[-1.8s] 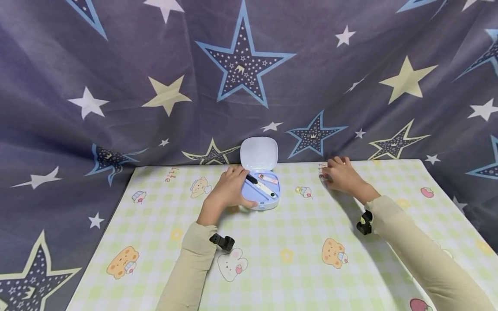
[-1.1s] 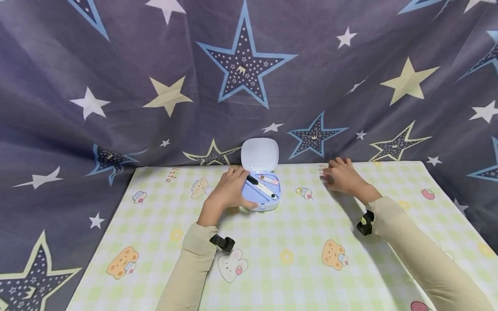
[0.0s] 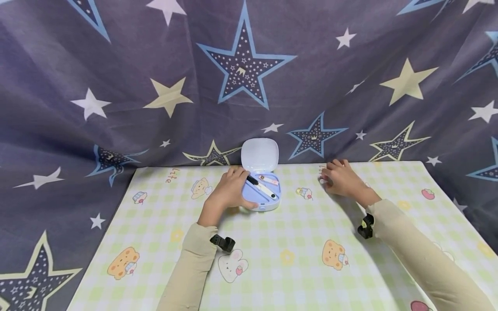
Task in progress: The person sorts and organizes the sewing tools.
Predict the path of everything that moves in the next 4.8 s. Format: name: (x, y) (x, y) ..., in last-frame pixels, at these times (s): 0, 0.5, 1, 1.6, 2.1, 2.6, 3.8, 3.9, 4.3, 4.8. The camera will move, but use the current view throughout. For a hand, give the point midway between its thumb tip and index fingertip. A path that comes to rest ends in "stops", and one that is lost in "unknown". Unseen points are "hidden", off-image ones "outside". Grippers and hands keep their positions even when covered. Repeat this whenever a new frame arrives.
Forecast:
small white sewing tool: (321, 181) (316, 177) (291, 171) (261, 176) (251, 186) (248, 193) (251, 198) stops
right hand: (320, 182) (313, 175) (288, 172) (258, 176) (248, 188) (245, 193) (250, 199) (250, 199) (250, 199) (255, 181)

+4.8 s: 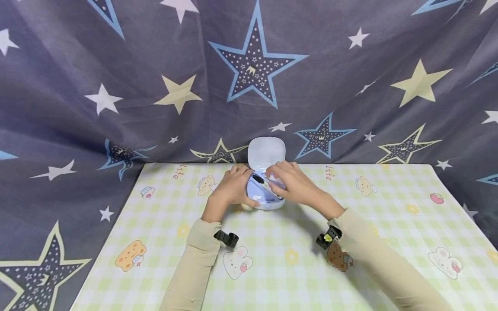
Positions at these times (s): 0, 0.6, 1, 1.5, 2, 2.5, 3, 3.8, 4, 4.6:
small yellow sewing tool: hidden hidden hidden hidden hidden hidden hidden (280, 173) (273, 174) (260, 179)
right hand: (262, 179) (297, 180) (299, 188) (298, 189) (297, 188) (297, 188) (297, 184) (274, 173) (268, 173) (255, 177)

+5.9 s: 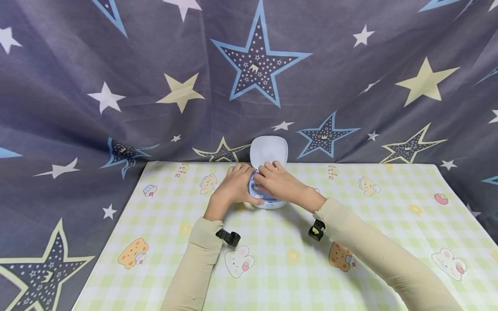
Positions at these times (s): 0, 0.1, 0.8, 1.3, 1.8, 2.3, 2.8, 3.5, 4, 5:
left hand: (254, 186) (254, 186) (253, 185) (254, 185) (252, 176) (237, 143) (235, 143) (236, 150) (239, 149) (244, 153)
right hand: (251, 184) (251, 184) (249, 187) (249, 188) (253, 176) (289, 141) (293, 144) (290, 146) (287, 149) (281, 154)

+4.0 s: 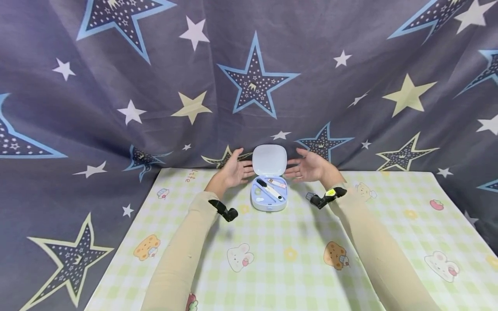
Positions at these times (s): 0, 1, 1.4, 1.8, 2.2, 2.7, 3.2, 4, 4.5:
white hinged lid of the sewing kit case: (269, 161) (269, 163) (271, 167) (270, 171) (269, 177) (270, 183) (269, 187) stops
left hand: (243, 156) (247, 159) (252, 166) (254, 171) (252, 177) (252, 183) (252, 186) stops
right hand: (286, 156) (280, 160) (278, 166) (277, 171) (277, 177) (273, 185) stops

